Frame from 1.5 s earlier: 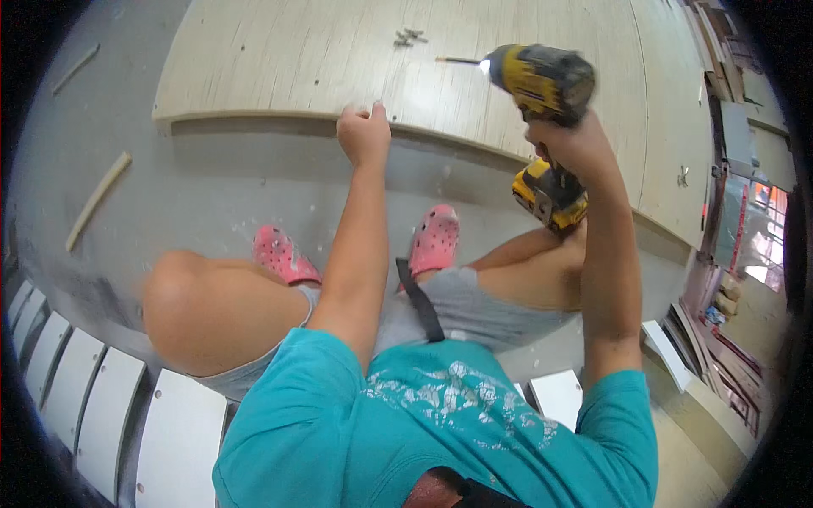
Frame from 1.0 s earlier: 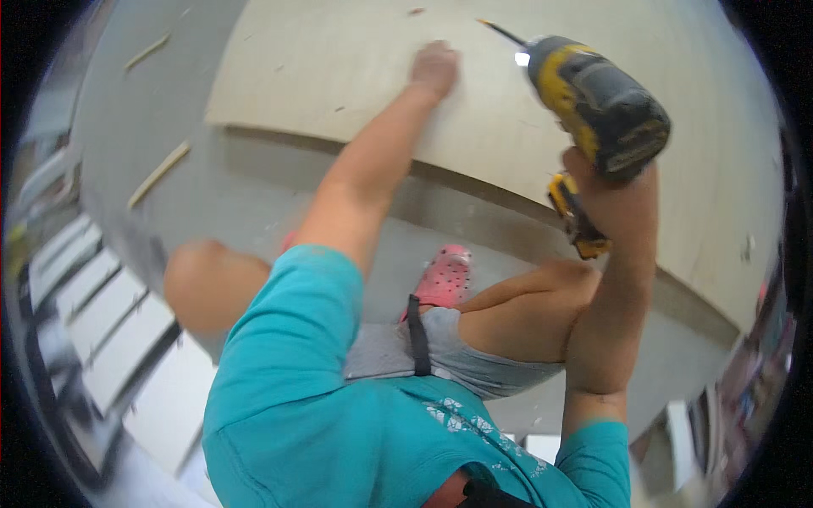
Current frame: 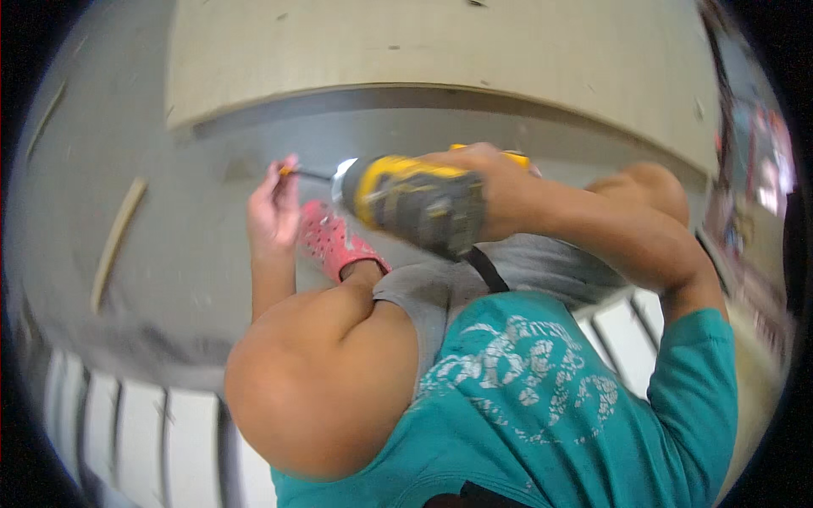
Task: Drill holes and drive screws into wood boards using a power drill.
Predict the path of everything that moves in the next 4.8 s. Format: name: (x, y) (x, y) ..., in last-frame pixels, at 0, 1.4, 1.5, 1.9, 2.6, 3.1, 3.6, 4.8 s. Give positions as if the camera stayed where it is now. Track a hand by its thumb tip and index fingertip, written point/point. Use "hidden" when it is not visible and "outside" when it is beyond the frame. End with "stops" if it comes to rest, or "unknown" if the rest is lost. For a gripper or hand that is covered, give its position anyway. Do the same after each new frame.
yellow and black cordless drill: (413, 203) (253, 23) (248, 17) (221, 14) (190, 1) (179, 5) (159, 24) (183, 26)
single dark screw: (278, 168) (222, 93) (220, 91) (222, 91) (196, 113) (195, 114) (188, 121) (199, 118)
left hand: (272, 169)/(279, 163) (224, 91)/(231, 83) (223, 89)/(229, 81) (224, 90)/(228, 83) (248, 95)/(255, 79) stops
right hand: (438, 225)/(416, 183) (286, 71)/(286, 61) (283, 66)/(286, 53) (259, 57)/(258, 44) (230, 26)/(243, 16) (220, 27)/(232, 17) (196, 40)/(207, 29) (214, 44)/(222, 32)

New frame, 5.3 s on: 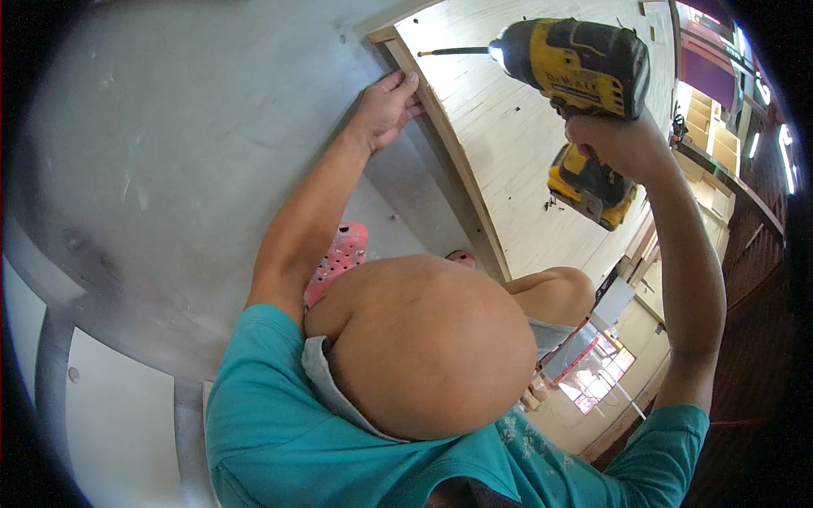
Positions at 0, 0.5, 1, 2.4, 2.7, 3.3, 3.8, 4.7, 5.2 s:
yellow and black cordless drill: (574, 69) (560, 76) (597, 251) (560, 282) (559, 279) (558, 277) (552, 273) (507, 314) (524, 399)
bunch of dark screws: (551, 203) hidden hidden (551, 183) (551, 174) (561, 178) (570, 182) hidden hidden
left hand: (414, 74)/(426, 72) (407, 71)/(416, 66) (401, 52)/(392, 29) (532, 180)/(538, 178) (536, 165)/(540, 165) (553, 183)/(550, 175) (576, 159)/(573, 166) (251, 79)/(220, 71) (690, 193)/(682, 180)
right hand: (570, 127)/(569, 110) (546, 139)/(546, 127) (573, 275)/(576, 259) (553, 268)/(555, 268) (554, 265)/(558, 266) (553, 262)/(553, 262) (544, 261)/(544, 259) (502, 324)/(496, 325) (521, 410)/(513, 417)

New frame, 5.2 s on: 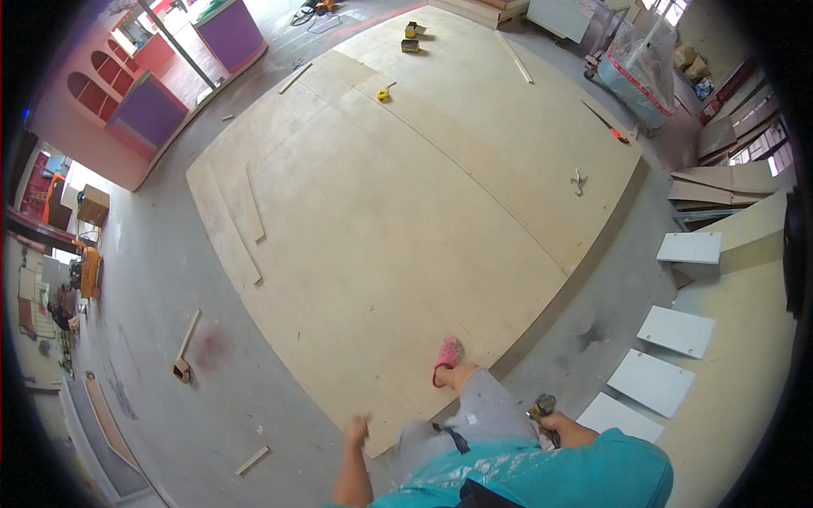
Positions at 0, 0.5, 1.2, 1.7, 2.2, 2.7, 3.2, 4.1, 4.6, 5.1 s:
yellow and black cordless drill: (544, 406) (530, 235) (533, 119) (516, 45) (504, 16) (496, 8) outside (227, 38) (190, 60) (137, 111)
left hand: (369, 416)/(368, 424) (352, 215)/(353, 221) (401, 54)/(401, 56) (414, 37)/(413, 42) (412, 50)/(409, 56) (420, 29)/(424, 31) outside (200, 60)/(203, 58) (169, 115)/(171, 113) (171, 119)/(175, 114)
right hand: (535, 424)/(539, 427) (524, 258)/(527, 261) (528, 127)/(529, 129) (512, 45)/(513, 47) (499, 13)/(506, 17) (501, 6)/(501, 8) outside (237, 29)/(238, 29) (194, 60)/(196, 60) (141, 105)/(142, 105)

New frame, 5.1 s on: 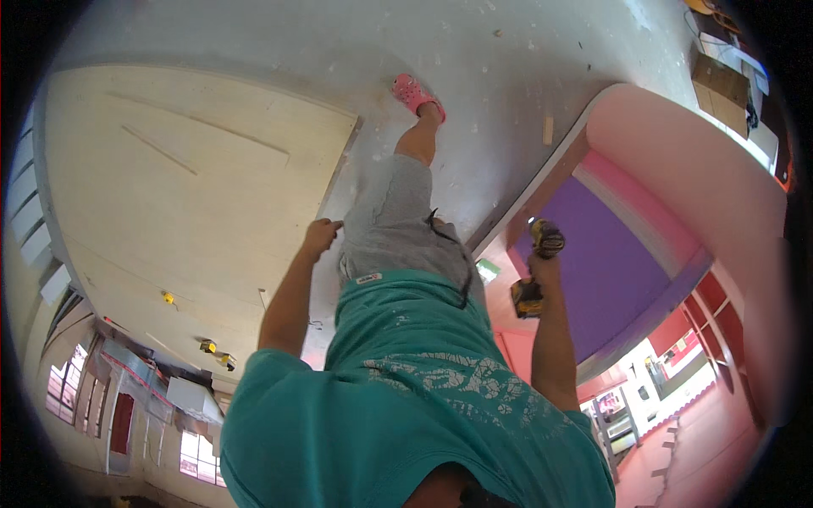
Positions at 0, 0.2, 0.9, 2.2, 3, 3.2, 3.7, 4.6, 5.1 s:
yellow and black cordless drill: (546, 239) (568, 139) outside (338, 60) (344, 64) (345, 61) (281, 72) (261, 41) (179, 66)
bunch of dark screws: hidden hidden hidden hidden (387, 122) (392, 114) (378, 126) (352, 150) (352, 150)
left hand: (338, 222)/(333, 233) (361, 201)/(358, 211) (390, 125)/(399, 130) (351, 125)/(354, 127) (373, 127)/(371, 125) (380, 116)/(377, 113) (353, 139)/(347, 137) (331, 161)/(327, 165) (291, 110)/(294, 116)
right hand: (529, 256)/(530, 255) (560, 165)/(563, 163) outside (359, 64)/(359, 72) (364, 64)/(360, 62) (368, 60)/(360, 57) (330, 65)/(324, 67) (273, 32)/(265, 39) (203, 53)/(198, 50)

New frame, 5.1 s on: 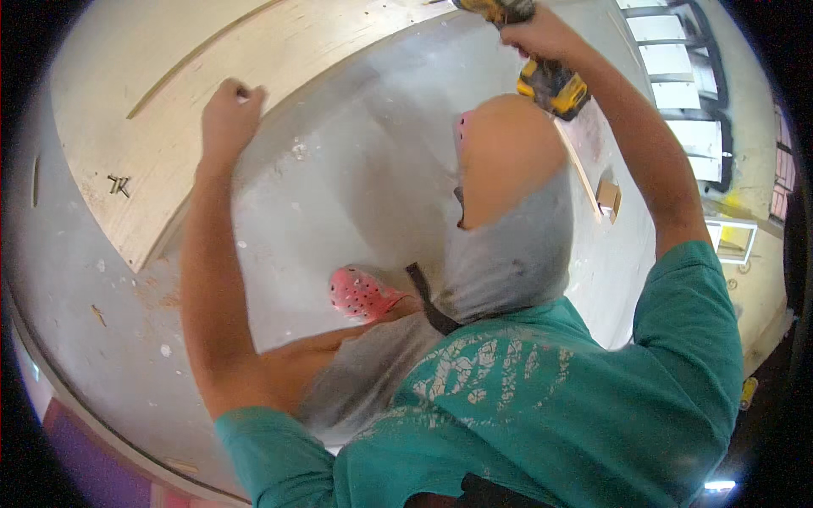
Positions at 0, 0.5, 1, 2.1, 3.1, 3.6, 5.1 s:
yellow and black cordless drill: (498, 10) (475, 13) (457, 10) outside (546, 66) (556, 82) (556, 82)
left hand: (247, 95)/(236, 96) (326, 92)/(307, 84) (279, 86)/(294, 104) (249, 128)/(248, 143) (256, 163)/(254, 175) (162, 306)/(147, 306) (149, 285)/(143, 278)
right hand: (496, 40)/(506, 41) (499, 43)/(500, 40) (500, 39)/(490, 31) (500, 21)/(498, 17) (548, 160)/(546, 145) (509, 188)/(506, 178) (330, 78)/(371, 53)

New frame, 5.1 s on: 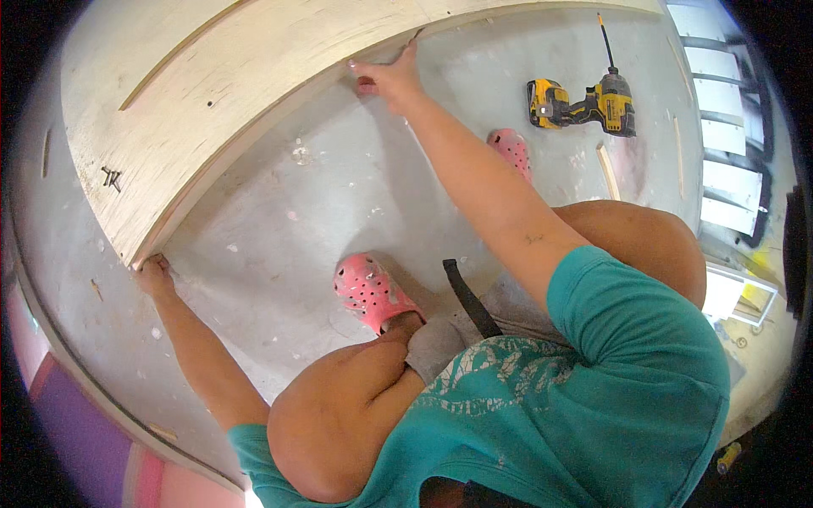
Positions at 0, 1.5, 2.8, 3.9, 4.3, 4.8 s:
yellow and black cordless drill: (614, 105) (614, 105) (598, 72) (589, 36) (557, 8) outside
single dark screw: (417, 34) hidden (413, 40) (432, 27) (423, 24) (420, 26)
long wooden batten: (305, 94) (291, 110) (327, 85) stops
left hand: (154, 257)/(148, 250) (119, 252)/(139, 251) (419, 44)/(424, 42) (430, 26)/(436, 23) (423, 26)/(428, 24) (424, 29)/(425, 26)
right hand: (354, 66)/(405, 42) (403, 59)/(418, 53) (581, 102)/(579, 87) (580, 76)/(578, 61) (563, 55)/(563, 44) (551, 26)/(551, 19)

